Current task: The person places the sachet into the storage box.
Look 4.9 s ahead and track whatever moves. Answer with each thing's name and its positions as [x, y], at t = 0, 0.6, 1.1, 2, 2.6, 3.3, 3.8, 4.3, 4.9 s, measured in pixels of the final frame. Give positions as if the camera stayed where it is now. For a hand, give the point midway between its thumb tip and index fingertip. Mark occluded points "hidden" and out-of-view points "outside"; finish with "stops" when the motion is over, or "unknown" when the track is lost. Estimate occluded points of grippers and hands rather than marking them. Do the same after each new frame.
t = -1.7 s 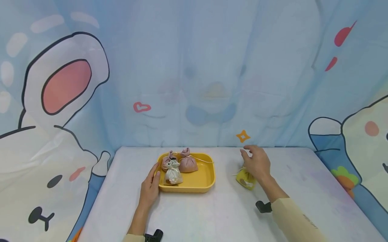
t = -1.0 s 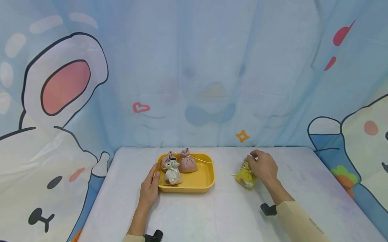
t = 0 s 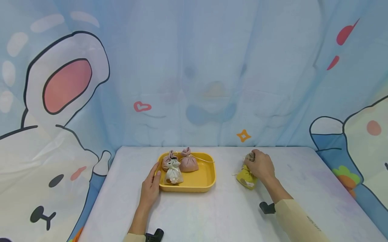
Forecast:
olive-gray drawstring sachet: [249, 161] [248, 160] [246, 160] [243, 156] [236, 152] [218, 154] [204, 161] [195, 168] [190, 172]
right hand: [259, 154] [260, 155] [260, 151] [257, 146] [249, 142] [229, 143] [213, 150] [205, 157] [200, 160]

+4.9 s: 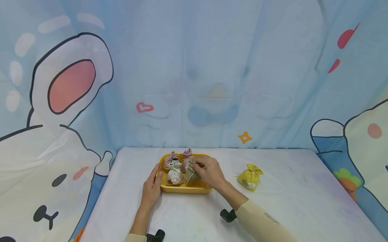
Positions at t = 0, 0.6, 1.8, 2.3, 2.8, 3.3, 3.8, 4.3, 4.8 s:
right hand: [202, 161] [197, 167] [216, 159] [228, 157] [238, 159] [253, 163] [258, 164] stops

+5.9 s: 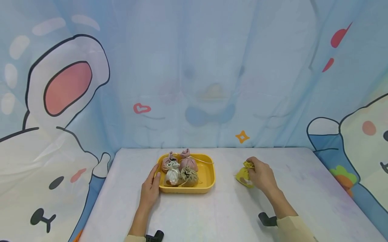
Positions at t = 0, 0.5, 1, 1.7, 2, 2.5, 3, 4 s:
yellow drawstring sachet: [244, 175] [240, 169] [231, 168] [218, 166] [213, 165] [208, 165] [204, 169] [203, 172]
right hand: [257, 163] [251, 159] [243, 157] [230, 153] [225, 153] [219, 154] [216, 157] [213, 162]

